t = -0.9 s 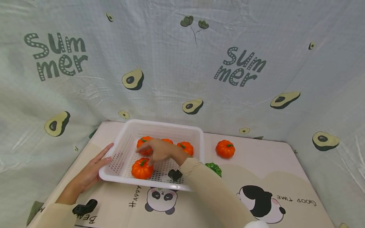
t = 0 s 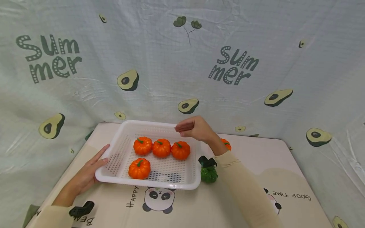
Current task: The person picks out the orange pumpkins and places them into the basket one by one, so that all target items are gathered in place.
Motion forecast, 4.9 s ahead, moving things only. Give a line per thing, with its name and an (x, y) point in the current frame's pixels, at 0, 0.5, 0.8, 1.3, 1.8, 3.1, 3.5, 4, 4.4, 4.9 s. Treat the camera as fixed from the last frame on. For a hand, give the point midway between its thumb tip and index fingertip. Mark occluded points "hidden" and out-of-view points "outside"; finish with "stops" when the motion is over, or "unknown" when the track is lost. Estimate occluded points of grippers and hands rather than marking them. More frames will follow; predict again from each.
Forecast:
orange toy pumpkin: (226, 145) (226, 145) (226, 145) (226, 145) (226, 145) (220, 146) (216, 145) (212, 143) (208, 144) (198, 147)
right hand: (175, 131) (192, 129) (200, 128) (217, 134) (223, 142) (218, 146) (214, 144) (210, 142) (207, 143) (197, 146)

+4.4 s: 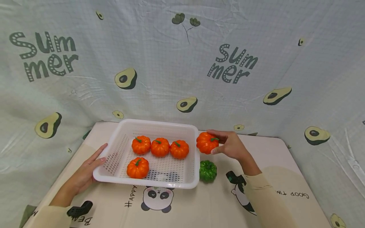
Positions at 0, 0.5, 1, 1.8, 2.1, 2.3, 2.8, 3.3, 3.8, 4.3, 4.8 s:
orange toy pumpkin: (207, 143) (198, 146) (188, 150) (176, 155) (173, 157) (172, 159) (171, 160) (168, 163) (168, 166) (168, 168) (168, 170)
right hand: (206, 142) (196, 145) (185, 149) (174, 155) (172, 157) (170, 158) (169, 159) (166, 162) (167, 164) (166, 166) (166, 169)

